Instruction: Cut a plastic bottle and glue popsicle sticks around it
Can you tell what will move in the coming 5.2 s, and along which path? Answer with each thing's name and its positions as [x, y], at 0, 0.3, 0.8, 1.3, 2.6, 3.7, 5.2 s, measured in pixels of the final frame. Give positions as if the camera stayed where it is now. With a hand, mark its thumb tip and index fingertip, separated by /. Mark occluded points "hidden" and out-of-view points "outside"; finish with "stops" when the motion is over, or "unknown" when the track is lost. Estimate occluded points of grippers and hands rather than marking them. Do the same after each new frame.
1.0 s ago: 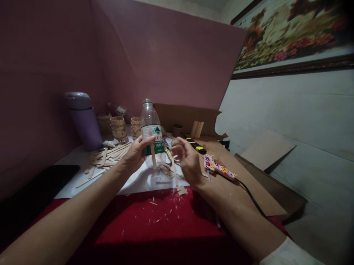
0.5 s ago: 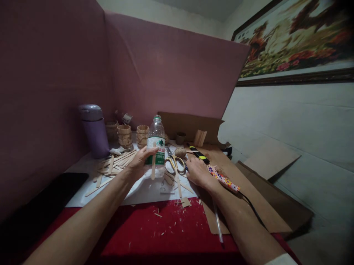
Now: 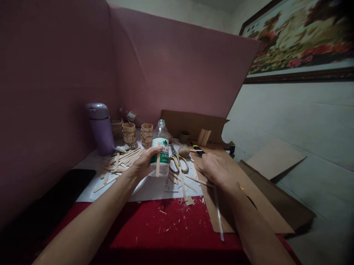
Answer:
clear plastic bottle with green and white label: [160, 151] [161, 151] [166, 153] [167, 151] [167, 147] [169, 150] [170, 153]
wooden popsicle stick: [158, 160] [159, 162] [162, 166] [162, 165] [164, 164] [165, 169] [159, 171]
small dark blue thread snips: hidden [187, 156] [183, 160] [181, 162] [182, 162] [183, 163] [189, 163]
left hand: [164, 149]/[165, 150] [166, 150]/[164, 151] [172, 153]/[169, 154] [171, 154]/[169, 152] [172, 154]/[168, 150] [175, 160]/[173, 154] [171, 159]/[172, 155]
right hand: [204, 160]/[202, 162] [188, 155]/[188, 164] [181, 159]/[183, 167] [179, 164]/[184, 169] [178, 162]/[179, 169] [181, 162]/[182, 172] [185, 160]/[186, 167]

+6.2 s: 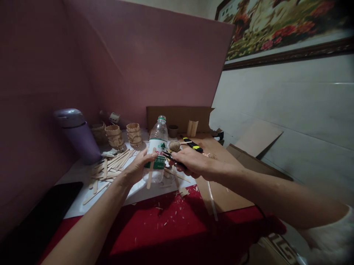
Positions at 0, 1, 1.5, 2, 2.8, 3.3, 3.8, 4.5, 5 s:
clear plastic bottle with green and white label: [158, 149] [148, 147] [149, 148] [151, 146] [153, 145] [152, 144] [152, 146] stops
wooden popsicle stick: [151, 169] [151, 160] [151, 160] [151, 159] [153, 159] [149, 159] [149, 160] [152, 161] [154, 161]
small dark blue thread snips: [174, 160] [159, 158] [160, 157] [164, 156] [165, 157] stops
left hand: [160, 154]/[160, 151] [153, 145]/[152, 146] [154, 145]/[153, 146] [154, 147]/[154, 145] [157, 150]/[156, 146] [154, 148]/[156, 148] [154, 149]/[157, 148] [158, 151]/[157, 145] [160, 153]/[158, 146]
right hand: [171, 155]/[171, 166] [152, 165]/[157, 170] [152, 163]/[157, 168] [151, 165]/[159, 166] [153, 166]/[161, 167] [168, 145]/[164, 160] [166, 146]/[164, 162] [167, 149]/[170, 162] [166, 149]/[171, 164]

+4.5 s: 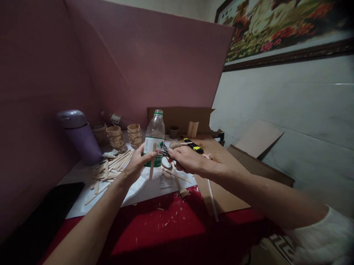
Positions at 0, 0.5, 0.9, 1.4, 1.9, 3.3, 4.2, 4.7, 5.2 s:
clear plastic bottle with green and white label: [154, 145] [156, 146] [155, 146] [155, 146] [155, 146] [156, 147] [158, 147] [158, 148] [160, 149]
wooden popsicle stick: [153, 161] [155, 162] [154, 162] [154, 162] [153, 161] [154, 164] [156, 164] [157, 165] [159, 166]
small dark blue thread snips: [169, 155] [168, 155] [168, 155] [169, 155] [170, 146] [169, 155] [170, 155] stops
left hand: [158, 152]/[158, 146] [160, 154]/[159, 146] [160, 153]/[158, 147] [160, 153]/[158, 148] [158, 151]/[160, 148] [159, 153]/[160, 149] [162, 156]/[161, 148] [163, 156]/[162, 148] [165, 157]/[163, 149]
right hand: [168, 149]/[171, 163] [167, 150]/[171, 164] [168, 150]/[169, 166] [170, 148]/[171, 164] [158, 150]/[168, 155] [169, 149]/[171, 167] [169, 153]/[176, 167] [168, 154]/[172, 167] [169, 159]/[173, 167]

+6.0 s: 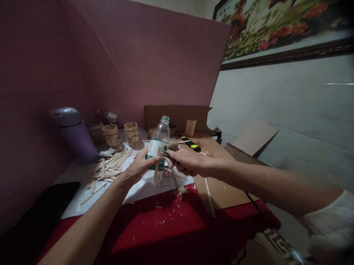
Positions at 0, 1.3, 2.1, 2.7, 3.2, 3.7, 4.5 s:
clear plastic bottle with green and white label: [159, 149] [149, 142] [144, 139] [142, 140] [151, 144] [154, 148] [154, 149]
wooden popsicle stick: [157, 166] [145, 157] [139, 155] [137, 155] [139, 160] [141, 163] [144, 167]
small dark blue thread snips: [170, 158] hidden [153, 173] stops
large gold-handled scissors: [166, 159] [166, 159] [162, 153] [177, 146] [182, 177] [185, 174] [189, 170]
left hand: [163, 156]/[162, 149] [150, 147]/[153, 146] [145, 145]/[148, 143] [143, 144]/[146, 143] [147, 151]/[151, 153] [149, 154]/[154, 156] [152, 158]/[155, 156]
right hand: [168, 157]/[171, 165] [174, 164]/[177, 170] [165, 161]/[164, 155] [172, 153]/[178, 153] [188, 186]/[194, 190] [192, 176]/[194, 185] [189, 171]/[205, 185]

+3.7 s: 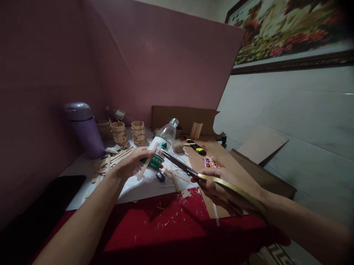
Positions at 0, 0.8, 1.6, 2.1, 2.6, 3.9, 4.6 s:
clear plastic bottle with green and white label: [160, 147] [160, 149] [150, 139] [148, 140] [148, 140] [158, 133] [157, 137]
wooden popsicle stick: [147, 161] [150, 166] [141, 151] [139, 150] [140, 153] [119, 187] hidden
large gold-handled scissors: [198, 177] [202, 173] [178, 162] [175, 163] [174, 166] [178, 163] [178, 163]
left hand: [156, 153]/[159, 156] [158, 158]/[161, 156] [149, 143]/[151, 142] [147, 144]/[148, 145] [147, 145]/[150, 143] [154, 145]/[145, 129] [152, 150]/[148, 134]
right hand: [201, 180]/[201, 189] [197, 174]/[212, 190] [182, 157]/[178, 174] [176, 168]/[173, 173] [172, 178]/[168, 174] [177, 169]/[171, 167] [177, 169]/[170, 170]

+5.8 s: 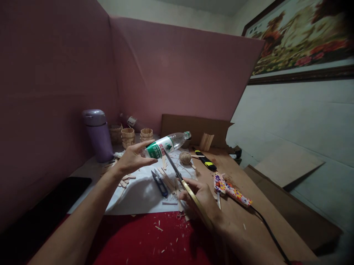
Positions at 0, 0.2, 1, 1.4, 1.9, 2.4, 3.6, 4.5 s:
right hand: [175, 195]/[174, 188] [174, 196]/[175, 192] [180, 188]/[174, 185] [178, 190]/[174, 187] [173, 195]/[176, 192] [180, 190]/[173, 184] [174, 191]/[179, 194] [179, 189]/[181, 193]

